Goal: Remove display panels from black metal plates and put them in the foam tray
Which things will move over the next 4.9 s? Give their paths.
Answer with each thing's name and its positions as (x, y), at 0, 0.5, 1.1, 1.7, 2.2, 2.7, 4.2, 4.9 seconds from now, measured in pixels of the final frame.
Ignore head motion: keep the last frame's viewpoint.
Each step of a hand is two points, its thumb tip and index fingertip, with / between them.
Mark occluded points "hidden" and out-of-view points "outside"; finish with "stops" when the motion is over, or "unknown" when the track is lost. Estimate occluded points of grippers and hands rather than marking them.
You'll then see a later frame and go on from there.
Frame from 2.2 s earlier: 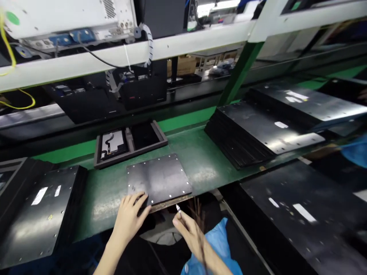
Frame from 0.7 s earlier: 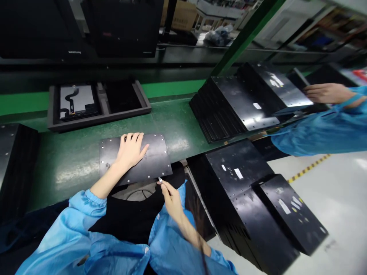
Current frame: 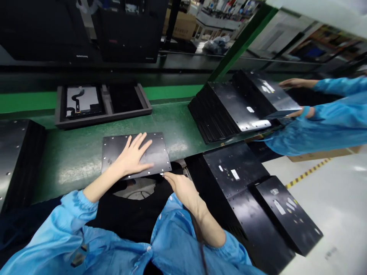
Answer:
small metal pry tool: (163, 175) (166, 165) (141, 176) hidden hidden hidden (148, 97) (166, 135)
plain black metal plate: (136, 155) (136, 151) (136, 144) (135, 152) stops
left hand: (152, 164)/(151, 141) (135, 163)/(146, 155) (139, 152)/(144, 148) (138, 166)/(146, 159) (113, 169)/(110, 157) (109, 170)/(104, 157) stops
right hand: (166, 177)/(161, 176) (168, 169)/(167, 169) (139, 165)/(135, 162) unknown

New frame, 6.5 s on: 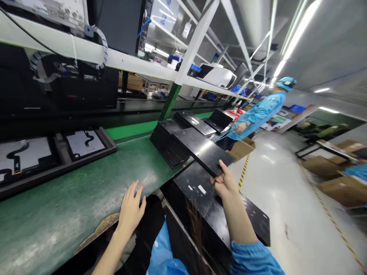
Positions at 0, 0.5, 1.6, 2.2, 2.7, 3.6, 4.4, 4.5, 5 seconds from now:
small metal pry tool: hidden hidden hidden (137, 163) (134, 162) (135, 219) (138, 213) (138, 216) (140, 212)
plain black metal plate: (199, 157) (195, 141) hidden hidden hidden hidden hidden hidden hidden
black metal plate with two white labels and a yellow sticker: outside outside outside outside outside (108, 202) (107, 201) (108, 203) (110, 202)
left hand: (144, 195)/(144, 186) (144, 197)/(144, 186) (83, 254)/(85, 233) outside outside (101, 192)/(94, 180) (120, 174)/(117, 168) (121, 176)/(118, 170) (121, 186)/(119, 172)

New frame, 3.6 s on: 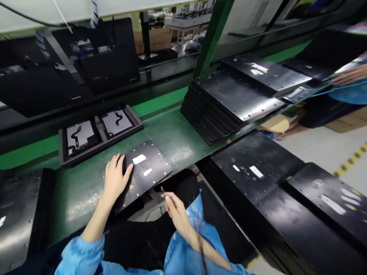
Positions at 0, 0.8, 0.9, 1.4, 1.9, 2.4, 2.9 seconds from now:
small metal pry tool: (164, 192) (167, 187) (167, 189) (169, 188) (168, 184) (159, 190) (149, 198)
black metal plate with two white labels and a yellow sticker: (139, 174) (138, 173) (140, 175) (140, 175) (137, 173) (134, 168) (132, 171)
left hand: (131, 167)/(125, 156) (147, 152)/(145, 146) (148, 154)/(145, 147) (148, 163)/(146, 150) (136, 188)/(146, 174) (137, 180)/(140, 169) (138, 182)/(139, 171)
right hand: (168, 195)/(163, 196) (167, 191)/(163, 192) (168, 193)/(163, 193) (171, 190)/(169, 193) (171, 187)/(174, 189) (146, 190)/(143, 177) (146, 181)/(146, 182)

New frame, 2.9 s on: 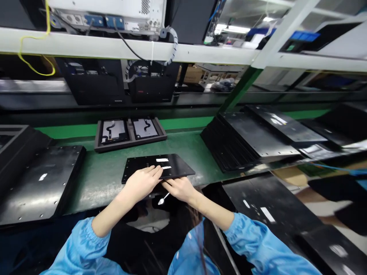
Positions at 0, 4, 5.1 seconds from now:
black metal plate with two white labels and a yellow sticker: (157, 168) (162, 174) (158, 165)
left hand: (160, 179)/(162, 171) (160, 189)/(166, 182) (162, 173)/(167, 167)

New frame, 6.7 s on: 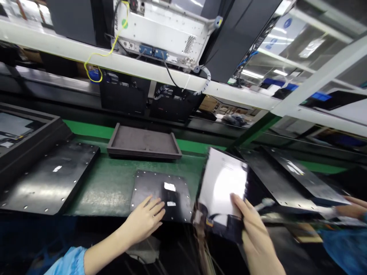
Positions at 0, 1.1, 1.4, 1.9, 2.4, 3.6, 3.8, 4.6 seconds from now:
small metal pry tool: hidden (193, 159) (217, 216) (119, 210) (128, 221) (182, 229) (182, 222) (181, 228)
black metal plate with one white label: (53, 176) (53, 176) (53, 176) (57, 189) (94, 217) (162, 195) (162, 193) (162, 196)
left hand: (160, 220)/(165, 211) (126, 204)/(127, 189) (98, 204)/(100, 189) (72, 216)/(72, 201) outside/(100, 259) (176, 177)/(172, 173) stops

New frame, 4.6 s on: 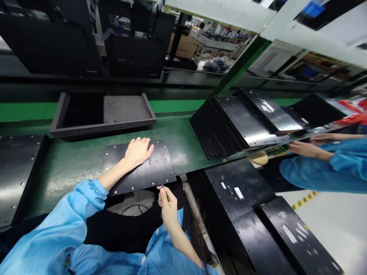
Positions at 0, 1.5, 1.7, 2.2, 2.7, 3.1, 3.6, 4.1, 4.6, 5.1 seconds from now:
small metal pry tool: (162, 188) (162, 188) (162, 188) (161, 187) hidden hidden hidden hidden (161, 115) (102, 90)
black metal plate with one white label: (139, 167) (140, 167) (138, 167) (139, 166) (141, 160) (141, 157) (142, 160) (142, 164) (147, 166) (147, 166)
display panel with ribbon cable: hidden hidden hidden hidden hidden hidden (175, 218) (247, 199) (140, 130) (86, 107)
left hand: (152, 145)/(149, 143) (153, 148)/(151, 141) (153, 175)/(155, 151) (144, 186)/(152, 174) (140, 174)/(154, 166) (140, 174)/(152, 166) (144, 176)/(156, 166) (149, 185)/(154, 175) (121, 188)/(118, 169) (111, 188)/(108, 173)
right hand: (162, 188)/(156, 188) (162, 187)/(158, 193) (162, 189)/(157, 192) (163, 189)/(160, 190) (139, 186)/(142, 174) (141, 178)/(136, 180) (206, 227)/(189, 227) (240, 201)/(245, 213) (143, 118)/(144, 120) (86, 87)/(93, 97)

